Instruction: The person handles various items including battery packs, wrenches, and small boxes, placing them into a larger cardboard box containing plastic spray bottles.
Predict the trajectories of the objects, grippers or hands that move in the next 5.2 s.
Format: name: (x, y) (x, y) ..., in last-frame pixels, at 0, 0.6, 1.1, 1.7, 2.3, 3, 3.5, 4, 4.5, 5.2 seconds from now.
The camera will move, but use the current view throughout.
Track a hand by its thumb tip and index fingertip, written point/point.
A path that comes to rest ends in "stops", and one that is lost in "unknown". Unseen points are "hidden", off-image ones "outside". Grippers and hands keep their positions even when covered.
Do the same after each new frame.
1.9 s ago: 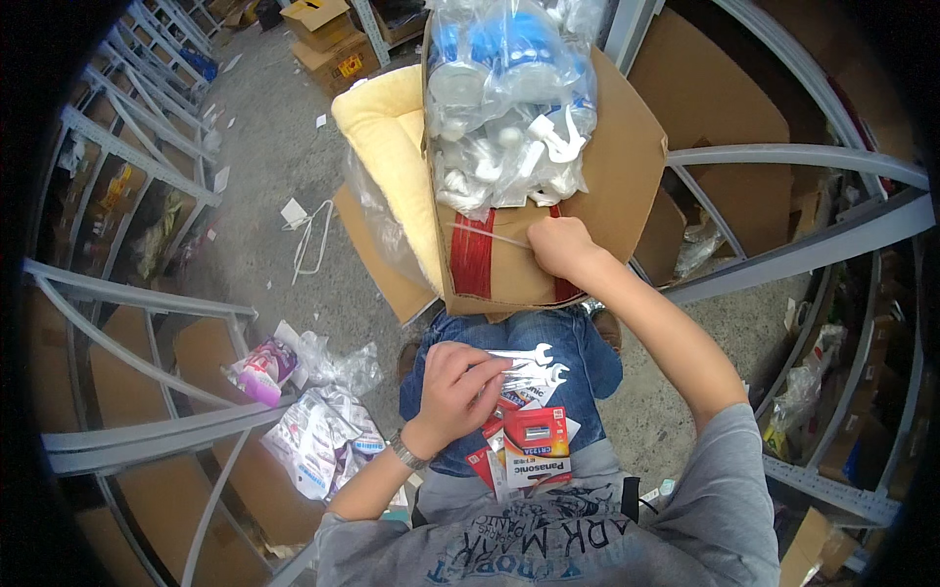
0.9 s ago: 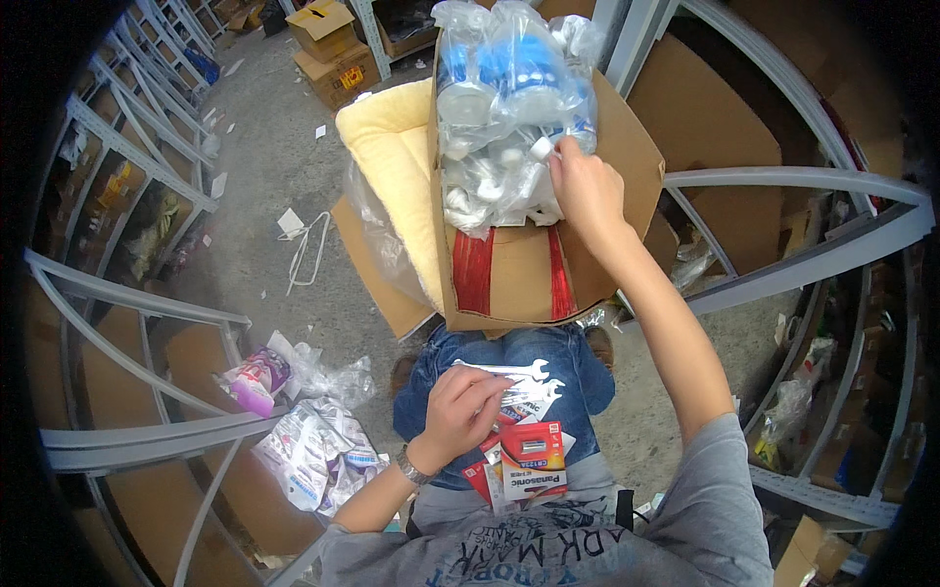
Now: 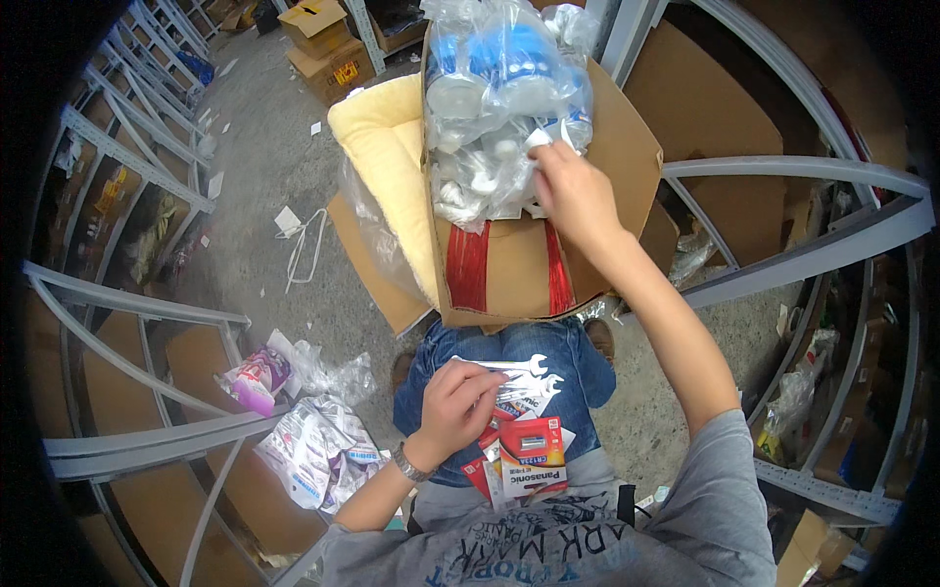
thick bundle of red twist ties: (468, 269) (468, 269) (468, 269) (468, 269) (468, 269) (473, 255) (477, 264) (487, 271) (504, 271) (525, 275)
thin bundle of red twist ties: (557, 270) (557, 247) (558, 259) (563, 269) (562, 264) (576, 294) stops
left hand: (489, 385)/(497, 378) (540, 339)/(549, 304) (541, 341)/(549, 306) (542, 343)/(549, 309) (535, 344)/(544, 312) (461, 304)/(448, 254) (460, 305)/(448, 256) (463, 308)/(454, 258) stops
right hand: (540, 178)/(538, 168) (552, 274)/(555, 257) (549, 269)/(566, 240) (558, 263)/(561, 236) (548, 271)/(550, 261) (452, 290)/(448, 260) (454, 291)/(456, 259) (472, 294)/(473, 261) (497, 294)/(495, 262) (529, 256)/(514, 246)

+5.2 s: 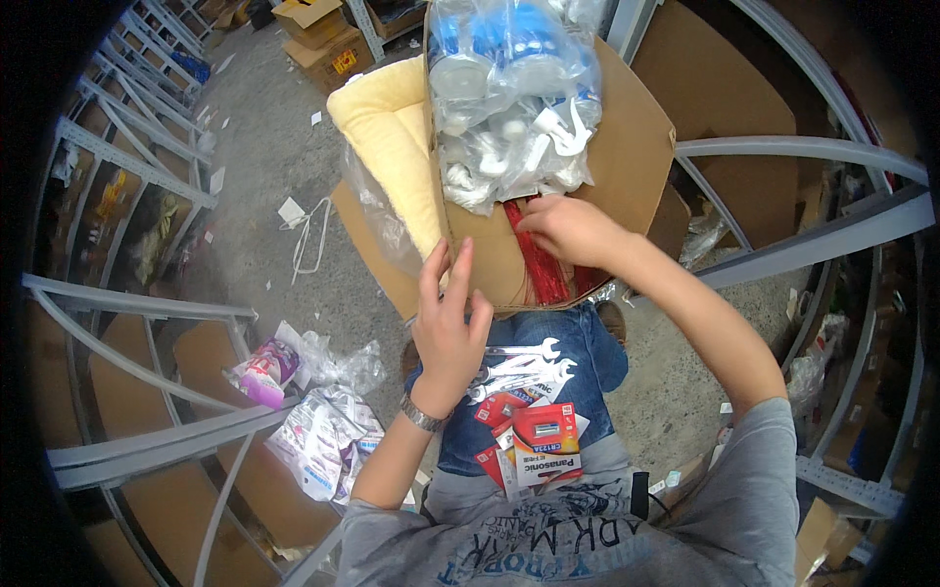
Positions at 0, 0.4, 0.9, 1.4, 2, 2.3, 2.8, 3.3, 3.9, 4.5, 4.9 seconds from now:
thick bundle of red twist ties: (538, 258) (546, 263) (562, 257) (564, 250) (559, 243) stops
Panasonic battery pack: hidden hidden hidden hidden (518, 197) (525, 209) (565, 274) (559, 297) (549, 210) (489, 266) (494, 265)
left hand: (473, 295)/(468, 243) (473, 295)/(466, 243) (477, 294)/(470, 243) (475, 293)/(467, 241) (561, 303)/(533, 281) (566, 308)/(534, 291) (553, 258)/(535, 211) (518, 294)/(485, 239) (441, 304)/(398, 261) (437, 324)/(412, 295) (518, 415)/(521, 406)
right hand: (539, 239)/(524, 229) (530, 249)/(519, 229) (543, 261)/(531, 230) (545, 243)/(543, 221) (530, 193)/(524, 196) (553, 204)/(543, 214) (621, 249)/(620, 226) (584, 338)/(590, 314) (551, 240)/(572, 201) (506, 274)/(531, 256) (554, 425)/(555, 409)

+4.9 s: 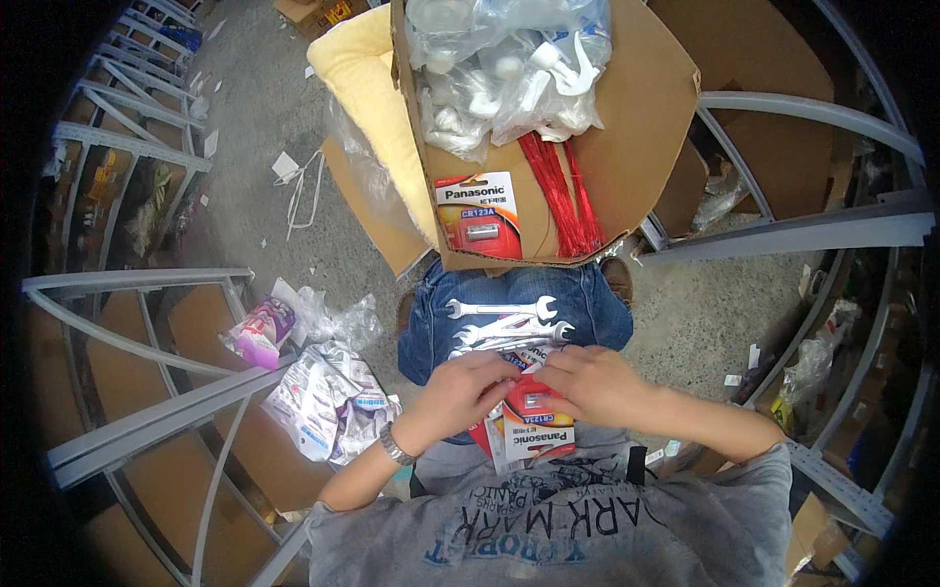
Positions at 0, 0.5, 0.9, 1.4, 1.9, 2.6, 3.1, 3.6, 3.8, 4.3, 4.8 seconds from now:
Panasonic battery pack: (539, 417) (543, 394) (551, 378) (492, 200) (483, 213) stops
Panasonic battery pack: hidden hidden hidden (528, 417) (528, 417) (528, 417) (527, 412) (531, 392) (524, 373) (546, 280) (562, 157)
left hand: (508, 383)/(511, 373) (501, 389)/(506, 342) (552, 364)/(579, 323) (521, 345)/(546, 330) (511, 345)/(535, 333) (479, 344)/(494, 335) (514, 405)/(513, 377) (493, 376)/(483, 358) (475, 365)/(458, 346) (472, 353)/(455, 305) (489, 357)/(492, 330)
right hand: (547, 397)/(548, 378) (563, 396)/(569, 356) (586, 339)/(571, 291) (494, 174)/(482, 152) (480, 198)/(472, 170) (494, 213)/(489, 172) (511, 190)/(509, 154) (606, 291)/(591, 265) (581, 336)/(567, 300) (586, 309)/(578, 252) (584, 191)/(586, 145)

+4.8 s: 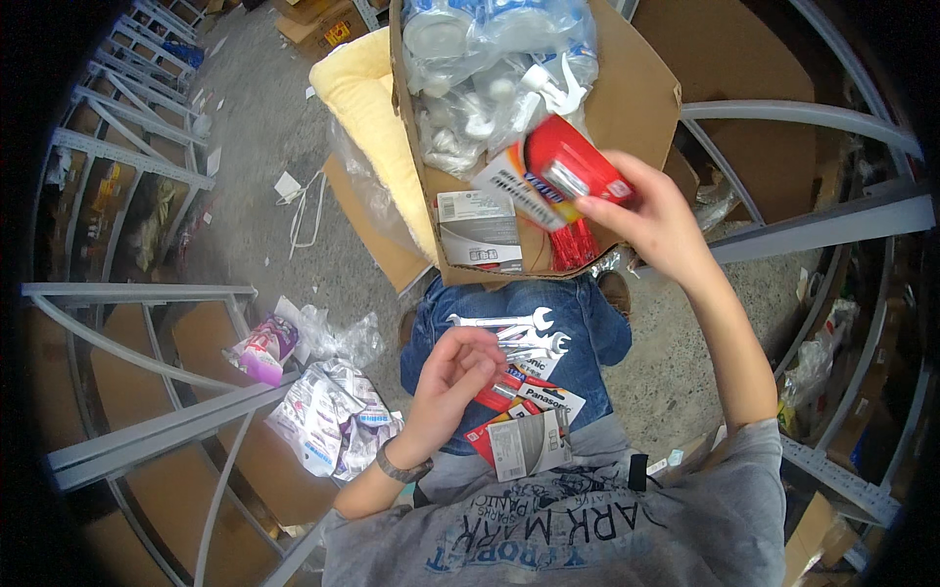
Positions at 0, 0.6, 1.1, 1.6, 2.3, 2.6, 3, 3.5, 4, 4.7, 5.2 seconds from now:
Panasonic battery pack: (552, 176) (480, 230) (481, 228) (477, 228) (477, 228) (477, 228) (477, 228) hidden hidden hidden hidden
Panasonic battery pack: (529, 445) (529, 445) (529, 445) (529, 441) (536, 444) (543, 470) (503, 300) (472, 224) (479, 223) (491, 225) (483, 226)
left hand: (490, 366)/(493, 341) (488, 366)/(493, 345) (477, 354)/(479, 335) (523, 430)/(523, 397) (515, 455)/(518, 424) (519, 461)/(517, 443) (497, 349)/(477, 331) (444, 334)/(418, 295) (456, 337)/(433, 299) (462, 335)/(448, 301) (467, 337)/(456, 306)
right hand: (576, 206)/(577, 163) (497, 215)/(485, 183) (497, 208)/(488, 175) (511, 199)/(502, 174) (568, 336)/(558, 325) (584, 338)/(572, 330) (549, 338)/(579, 208) (487, 243)/(496, 185) (482, 218)/(483, 170) (485, 215)/(488, 171) (472, 218)/(488, 178)

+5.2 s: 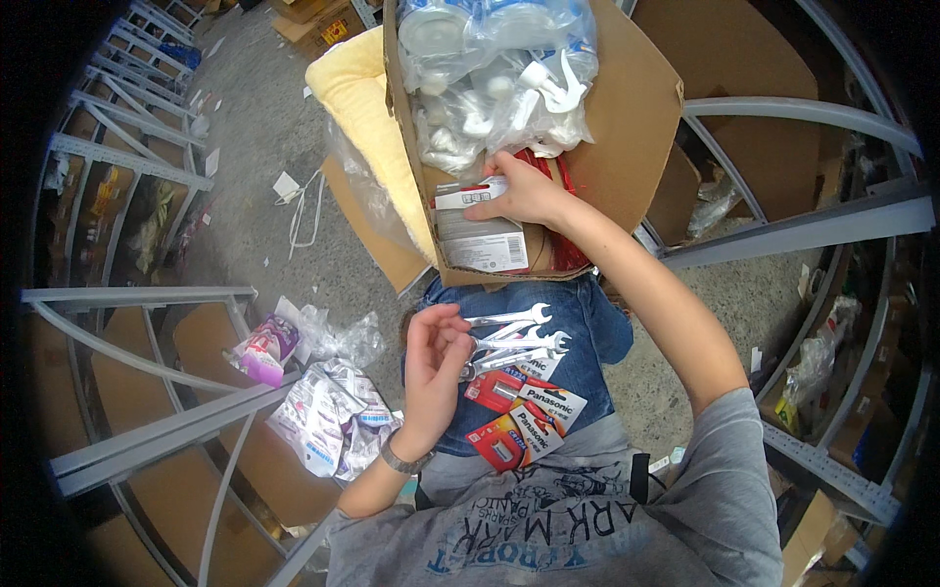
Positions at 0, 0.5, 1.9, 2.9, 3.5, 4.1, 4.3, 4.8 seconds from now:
Panasonic battery pack: (480, 227) (486, 229) (529, 188) (473, 214) (441, 209) (439, 191) (442, 192) (449, 195)
Panasonic battery pack: (514, 439) (514, 439) (514, 439) (514, 439) (514, 439) (514, 439) (512, 440) (533, 435)
left hand: (466, 339)/(455, 308) (463, 325)/(450, 293) (519, 180)/(533, 159) (386, 300)/(333, 258) (485, 248)/(508, 194) (492, 256)/(481, 252) stops
right hand: (470, 217)/(486, 176) (478, 224)/(478, 177) (611, 153)/(612, 97) (479, 233)/(503, 163) (465, 237)/(467, 203) (535, 302)/(541, 264) (540, 422)/(545, 399) (550, 421)/(539, 404)

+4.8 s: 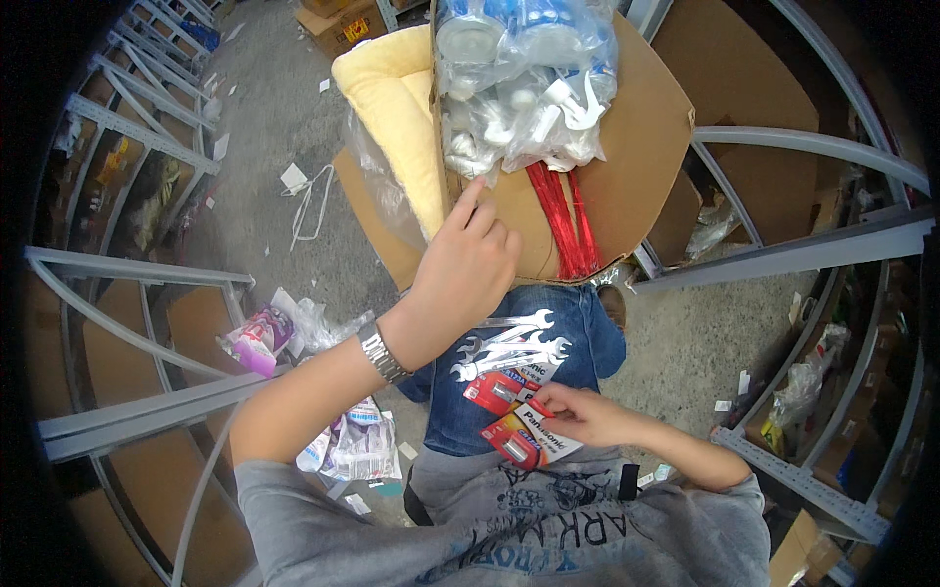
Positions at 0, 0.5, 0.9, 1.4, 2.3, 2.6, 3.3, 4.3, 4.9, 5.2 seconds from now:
Panasonic battery pack: (532, 434) (577, 209) (512, 221) (493, 222) (523, 209) (508, 205) (513, 199) (499, 208) (497, 206) (504, 207)
left hand: (503, 261)/(495, 248) (501, 272)/(490, 255) (507, 290)/(493, 259) (478, 308)/(496, 288) (516, 298)/(492, 264) (513, 292)/(492, 263) (511, 291)/(495, 265) (480, 247)/(500, 220) (482, 251)/(495, 229) (487, 269)/(493, 247)
right hand: (547, 424)/(536, 407) (573, 175)/(573, 155) (500, 225)/(499, 198) (488, 205)/(486, 217) (524, 202)/(523, 200) (519, 243)/(518, 220) (512, 177)/(493, 194) (504, 248)/(495, 198) (503, 229)/(493, 198) (506, 225)/(493, 197)

